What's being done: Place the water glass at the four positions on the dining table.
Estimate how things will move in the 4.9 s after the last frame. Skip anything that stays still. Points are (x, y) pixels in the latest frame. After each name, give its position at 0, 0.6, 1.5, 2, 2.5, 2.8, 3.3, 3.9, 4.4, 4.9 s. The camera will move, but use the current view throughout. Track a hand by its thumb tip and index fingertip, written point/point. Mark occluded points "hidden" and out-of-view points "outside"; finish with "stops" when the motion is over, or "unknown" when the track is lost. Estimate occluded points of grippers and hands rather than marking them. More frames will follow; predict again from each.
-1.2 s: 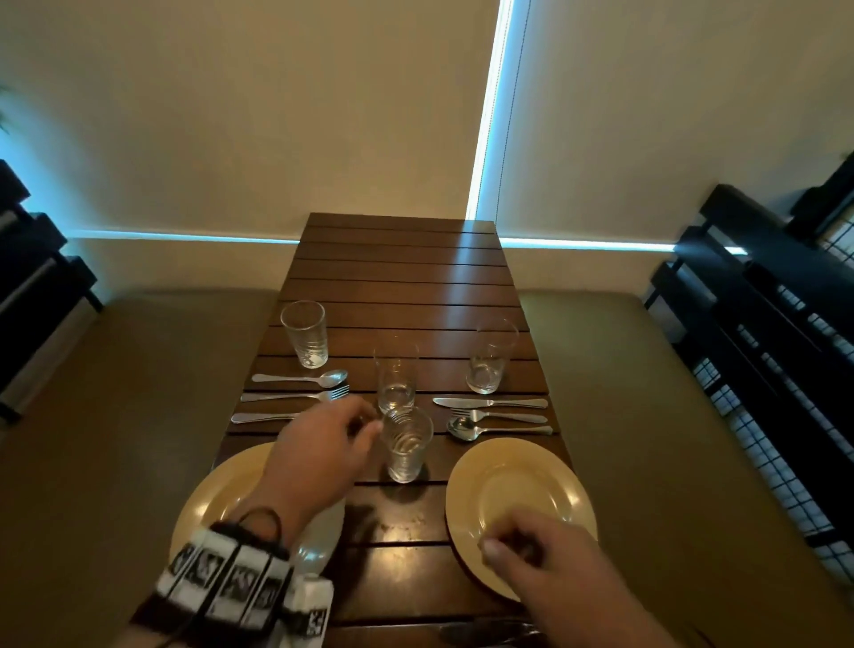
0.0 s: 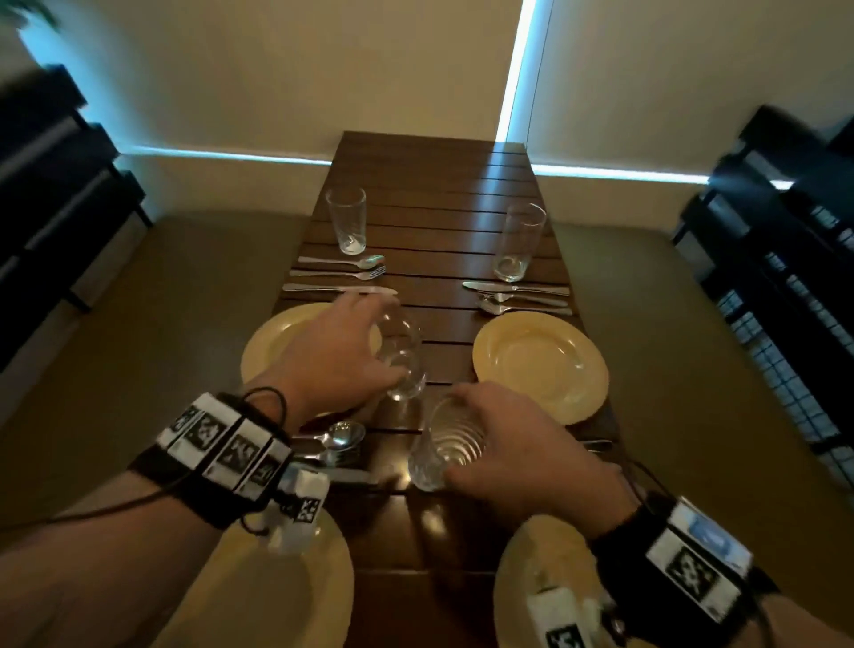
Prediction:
tall smooth drinking glass: (399, 354) (398, 540) (379, 526) (388, 521) (391, 519) (391, 521) (391, 504) stops
ribbed drinking glass: (447, 442) (447, 591) (482, 530) (481, 523) (482, 524) (483, 526) (486, 509) stops
ribbed drinking glass: (348, 220) (348, 220) (348, 220) (348, 220) (348, 220) (348, 220) (348, 220) (351, 219) (352, 224) (377, 241)
tall smooth drinking glass: (518, 243) (518, 243) (518, 243) (518, 243) (518, 243) (518, 243) (518, 243) (515, 245) (520, 250) (484, 252)
left hand: (410, 371)/(401, 301) (407, 579)/(408, 457) (399, 544)/(361, 441) (394, 528)/(364, 447) (398, 525)/(366, 446) (399, 529)/(367, 448) (320, 445)/(288, 380) (364, 212)/(341, 183) (361, 214)/(341, 186) (376, 259)/(372, 203)
right hand: (442, 467)/(440, 389) outside/(442, 518) (462, 559)/(508, 463) (483, 546)/(516, 469) (482, 548)/(517, 471) (484, 548)/(515, 473) (550, 444)/(594, 369) (495, 210)/(532, 178) (506, 232)/(521, 214) (482, 246)/(483, 200)

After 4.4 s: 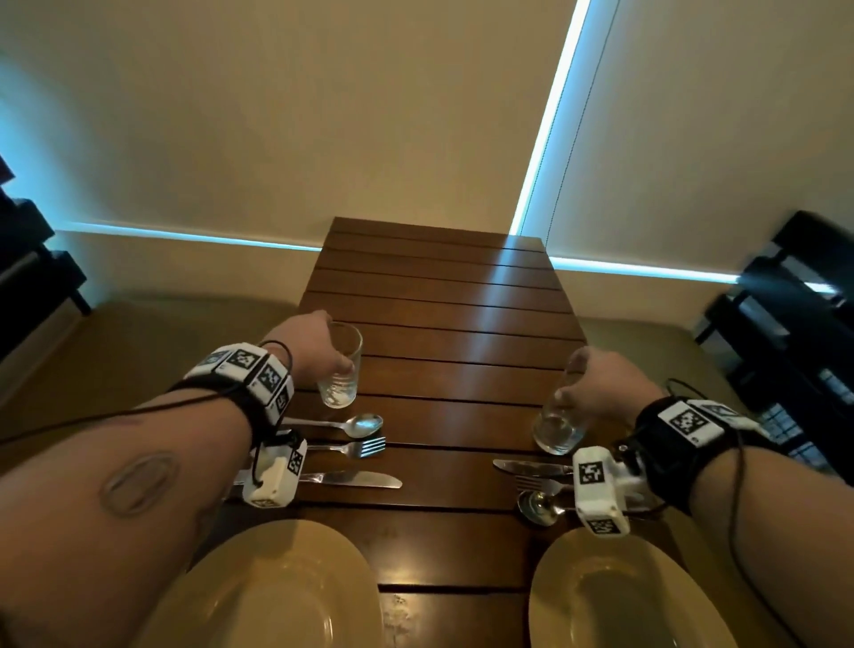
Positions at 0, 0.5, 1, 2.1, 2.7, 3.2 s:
ribbed drinking glass: (339, 365) (385, 503) outside outside outside outside
tall smooth drinking glass: (566, 405) (576, 523) outside outside outside outside
left hand: (352, 365)/(325, 318) (385, 569)/(379, 438) outside outside outside outside
right hand: (557, 397)/(574, 367) (594, 557)/(582, 446) outside outside outside outside

